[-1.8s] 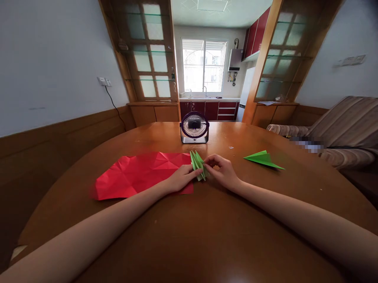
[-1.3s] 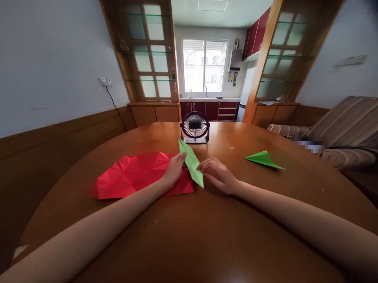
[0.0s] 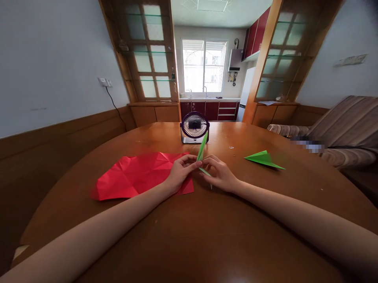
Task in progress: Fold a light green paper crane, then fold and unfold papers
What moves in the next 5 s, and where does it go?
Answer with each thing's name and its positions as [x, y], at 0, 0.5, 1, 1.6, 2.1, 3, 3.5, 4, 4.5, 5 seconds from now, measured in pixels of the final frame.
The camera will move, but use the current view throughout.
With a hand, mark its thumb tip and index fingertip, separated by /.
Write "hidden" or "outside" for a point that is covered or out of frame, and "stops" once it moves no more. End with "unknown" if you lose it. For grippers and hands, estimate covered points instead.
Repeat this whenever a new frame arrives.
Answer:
light green origami paper: [201, 155] [207, 160] [207, 152] [201, 157] [205, 164] [208, 160] [202, 162] stops
right hand: [202, 174]/[200, 169] [206, 164]/[203, 164] [204, 166]/[200, 161] [203, 161]/[201, 159] [208, 156]/[208, 158] [211, 151]/[211, 155] [203, 166]/[207, 162] [209, 162]/[210, 158] [207, 166]/[207, 161] [208, 164]/[211, 158]

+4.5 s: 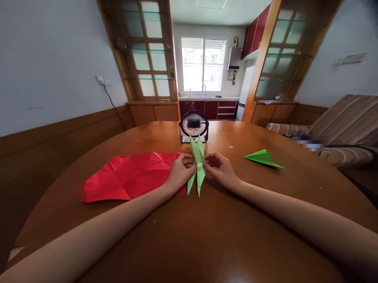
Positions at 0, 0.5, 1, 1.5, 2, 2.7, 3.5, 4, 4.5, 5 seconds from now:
light green origami paper: [198, 164] [199, 162] [202, 163] [203, 163] [201, 165] [203, 176] [203, 179] [203, 177] [203, 176] [204, 163]
left hand: [201, 166]/[194, 160] [198, 161]/[194, 161] [198, 159]/[194, 159] [197, 159]/[195, 158] [201, 163]/[194, 164] [196, 179]/[199, 182] [195, 182]/[199, 182] [196, 188]/[201, 181] [197, 175]/[196, 173] [197, 152]/[198, 156]
right hand: [204, 165]/[205, 160] [204, 164]/[208, 157] [205, 164]/[207, 161] [205, 164]/[208, 160] [204, 167]/[206, 162] [211, 177]/[205, 181] [209, 175]/[204, 176] [213, 180]/[204, 172] [215, 188]/[201, 170] [209, 160]/[207, 165]

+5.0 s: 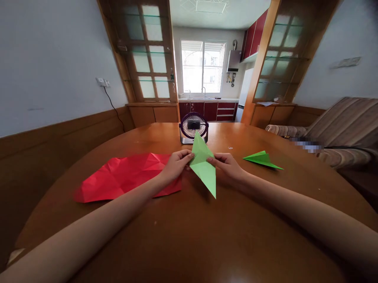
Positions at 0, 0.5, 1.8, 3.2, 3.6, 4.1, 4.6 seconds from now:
light green origami paper: [203, 164] [203, 160] [208, 167] [205, 165] [195, 164] [201, 162] [203, 162]
left hand: [197, 153]/[197, 157] [200, 160]/[187, 135] [199, 157]/[200, 157] [198, 154]/[196, 154] [189, 151]/[182, 149] [200, 159]/[200, 155] [197, 153]/[192, 149]
right hand: [208, 161]/[206, 166] [207, 157]/[210, 164] [206, 159]/[204, 162] [208, 161]/[204, 158] [208, 166]/[203, 161] [213, 155]/[209, 155] [212, 153]/[214, 158]

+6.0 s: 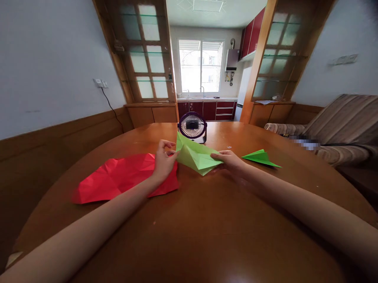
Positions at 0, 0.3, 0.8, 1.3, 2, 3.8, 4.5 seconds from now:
light green origami paper: [196, 157] [201, 160] [195, 163] [197, 165] [188, 156] hidden [159, 175]
left hand: [180, 152]/[171, 149] [194, 164]/[192, 156] [184, 160]/[188, 157] [186, 170]/[194, 173] [166, 143]/[172, 140] unknown
right hand: [209, 154]/[210, 160] [211, 158]/[216, 161] [211, 168]/[206, 169] [211, 171]/[209, 168] [220, 160]/[221, 155] [201, 162]/[209, 165] [211, 154]/[219, 156]

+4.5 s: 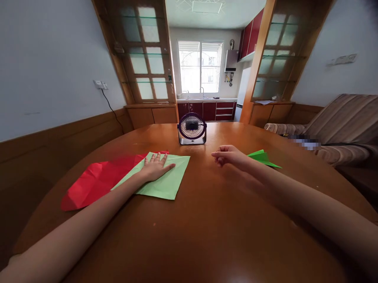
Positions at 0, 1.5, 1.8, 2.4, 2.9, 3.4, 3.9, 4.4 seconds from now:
light green origami paper: [159, 177] [146, 183] stops
dark green origami paper: [262, 158] [189, 168] [190, 170] [184, 173] [196, 162] [196, 164] [192, 167] [188, 174]
left hand: [174, 164]/[167, 155] [185, 166]/[185, 159] [189, 167]/[188, 157] [179, 156]/[176, 155] [196, 175]/[192, 169] [188, 167]/[185, 172] [179, 157]/[180, 160] [178, 155]/[179, 155]
right hand: [211, 155]/[219, 158] [203, 156]/[204, 162] [201, 156]/[207, 166] [195, 169]/[195, 170] [200, 162]/[200, 163] [204, 157]/[203, 159] [205, 160]/[204, 157] [204, 162]/[204, 162]

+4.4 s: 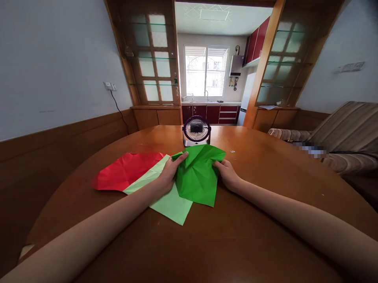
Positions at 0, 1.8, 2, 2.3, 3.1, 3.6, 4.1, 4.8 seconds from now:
light green origami paper: [168, 200] [168, 200] [168, 200] [168, 200] [168, 200] [167, 198] [158, 175] [150, 155]
dark green origami paper: [198, 175] [174, 179] [174, 180] [174, 183] [174, 179] [167, 168] [152, 172] [156, 174]
creased red paper sheet: [126, 171] [126, 171] [126, 171] [126, 171] [126, 171] [122, 186] [127, 195] [127, 195]
left hand: [188, 156]/[188, 156] [150, 174]/[162, 161] unknown
right hand: [212, 165]/[211, 165] [188, 185]/[192, 172] [189, 190]/[194, 172] [189, 190]/[184, 168] [190, 188]/[188, 173] [188, 187]/[185, 172] [173, 185]/[175, 177] [172, 185]/[179, 177]

